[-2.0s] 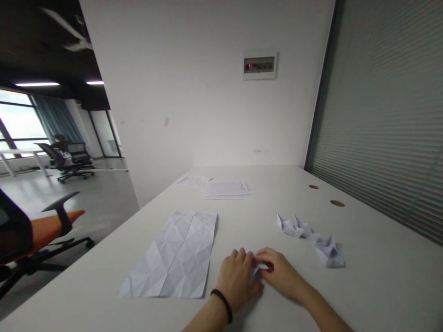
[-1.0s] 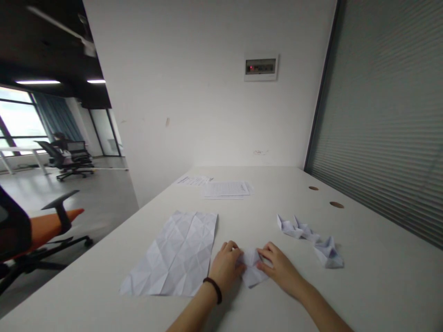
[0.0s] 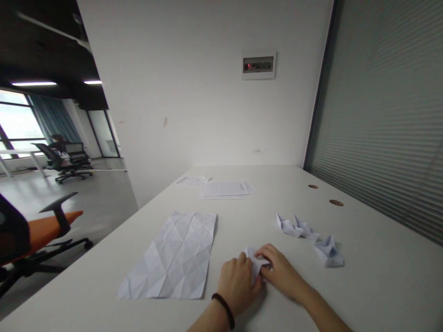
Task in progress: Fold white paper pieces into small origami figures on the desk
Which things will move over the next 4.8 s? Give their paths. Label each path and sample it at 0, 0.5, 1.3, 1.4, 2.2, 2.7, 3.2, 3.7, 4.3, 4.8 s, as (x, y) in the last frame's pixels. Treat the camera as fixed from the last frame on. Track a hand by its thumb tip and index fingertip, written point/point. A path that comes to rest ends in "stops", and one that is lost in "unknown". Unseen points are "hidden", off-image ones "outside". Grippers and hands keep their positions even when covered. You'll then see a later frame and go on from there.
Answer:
white creased origami paper: (255, 264) (255, 259) (250, 259) (250, 259) (253, 261) (255, 269) (249, 247) (250, 263) (252, 271) (254, 264)
left hand: (259, 276)/(253, 269) (243, 256)/(247, 248) (237, 271)/(242, 261) (237, 268)/(242, 258) (248, 267)/(251, 269) (254, 285)/(252, 273) (244, 253)/(252, 251) (238, 247)/(238, 235) (238, 264)/(245, 254) (247, 289)/(253, 259)
right hand: (266, 269)/(253, 260) (264, 255)/(260, 244) (263, 272)/(253, 252) (263, 272)/(253, 253) (273, 272)/(260, 270) (275, 277)/(257, 274) (260, 253)/(259, 233) (258, 262)/(255, 244) (263, 267)/(258, 250) (270, 278)/(258, 278)

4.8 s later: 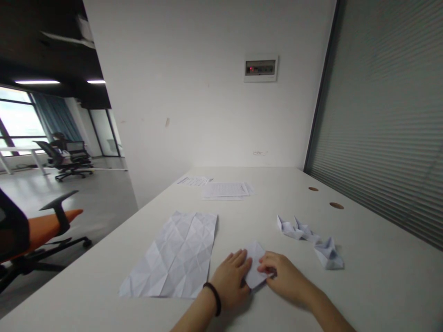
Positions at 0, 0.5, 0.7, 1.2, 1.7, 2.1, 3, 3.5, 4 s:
left hand: (248, 289)/(254, 260) (259, 285)/(254, 255) (249, 271)/(254, 254) (233, 259)/(250, 239) (235, 256)/(249, 245) (245, 269)/(246, 253) (250, 275)/(245, 275) (265, 298)/(255, 258) (257, 285)/(258, 256)
right hand: (271, 279)/(259, 278) (267, 277)/(255, 258) (264, 263)/(257, 243) (267, 253)/(264, 246) (270, 262)/(256, 257) (256, 272)/(251, 253) (264, 274)/(261, 272) (262, 271)/(262, 273) (263, 255)/(261, 257)

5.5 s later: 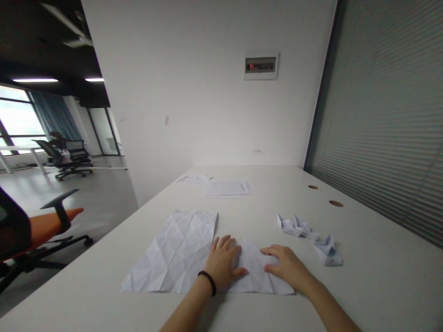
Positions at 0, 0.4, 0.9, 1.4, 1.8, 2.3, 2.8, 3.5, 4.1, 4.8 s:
white creased origami paper: (252, 267) (253, 257) (255, 262) (239, 234) (249, 247) (254, 268) (253, 269) (259, 271) (247, 268) (254, 271)
left hand: (246, 272)/(243, 250) (247, 279)/(248, 264) (259, 288)/(251, 249) (236, 238)/(243, 235) (229, 232)/(229, 227) (256, 279)/(252, 251) (254, 281)/(251, 252) (249, 278)/(252, 255) (223, 247)/(228, 228) (232, 265)/(240, 266)
right hand: (267, 265)/(259, 252) (267, 270)/(266, 270) (264, 256)/(263, 252) (267, 240)/(268, 236) (268, 240)/(269, 236) (260, 267)/(254, 250) (258, 270)/(255, 248) (272, 252)/(261, 240) (259, 261)/(252, 249) (266, 249)/(260, 245)

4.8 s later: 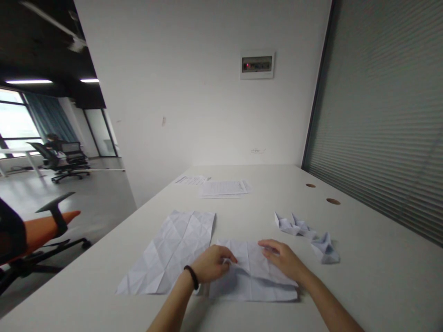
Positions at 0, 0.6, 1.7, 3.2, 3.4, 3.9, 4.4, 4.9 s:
white creased origami paper: (251, 270) (250, 273) (206, 248) (174, 255) stops
white origami paper boat: (285, 225) (285, 225) (285, 225) (288, 226) (287, 226) (253, 256) (252, 260) (252, 251)
left hand: (229, 265)/(237, 265) (224, 238)/(229, 221) (182, 228)/(196, 207) (239, 254)/(239, 240) (239, 255)/(239, 241) (246, 258)/(248, 246) (248, 262)/(250, 253) (247, 246)/(247, 254)
right hand: (263, 249)/(258, 245) (270, 242)/(273, 222) (265, 246)/(265, 231) (296, 234)/(293, 223) (296, 236)/(292, 229) (263, 255)/(261, 254) (257, 261)/(260, 262) (256, 252)/(260, 256)

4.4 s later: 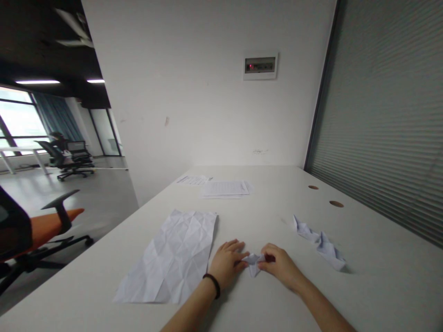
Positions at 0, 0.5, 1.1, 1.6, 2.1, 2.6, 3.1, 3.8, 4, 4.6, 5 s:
white origami paper boat: (253, 262) (253, 253) (253, 259) (255, 257) (251, 251) (253, 250) (252, 255) (253, 257) (251, 258) (252, 264) (255, 261)
left hand: (249, 263)/(251, 255) (248, 248)/(248, 255) (248, 259)/(252, 254) (253, 263)/(253, 254) (246, 259)/(248, 237) (247, 258)/(252, 237) (244, 253)/(251, 246) (248, 260)/(251, 263) (245, 264)/(250, 265) (248, 257)/(246, 272) (259, 283)/(253, 259)
right hand: (258, 263)/(262, 263) (257, 254)/(261, 258) (256, 262)/(252, 246) (254, 259)/(249, 256) (256, 256)/(251, 256) (257, 255)/(253, 252) (254, 253)/(254, 253) (262, 259)/(255, 260) (257, 259)/(254, 260) (267, 267)/(252, 269) (263, 267)/(250, 255)

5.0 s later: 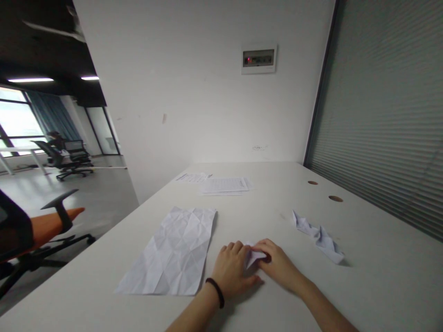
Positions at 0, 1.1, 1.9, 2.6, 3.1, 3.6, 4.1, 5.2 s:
white origami paper boat: (254, 256) (252, 257) (254, 253) (249, 254) (250, 255) (254, 266) (254, 269) (254, 257)
left hand: (259, 277)/(252, 254) (244, 259)/(250, 260) (243, 254)/(244, 252) (240, 257)/(242, 263) (239, 252)/(242, 252) (248, 261)/(247, 269) (255, 282)/(251, 259) (239, 253)/(241, 230)
right hand: (263, 262)/(249, 251) (265, 259)/(252, 258) (258, 250)/(258, 231) (260, 263)/(253, 253) (261, 263)/(256, 251) (271, 269)/(258, 268) (260, 263)/(256, 258) (262, 250)/(258, 239)

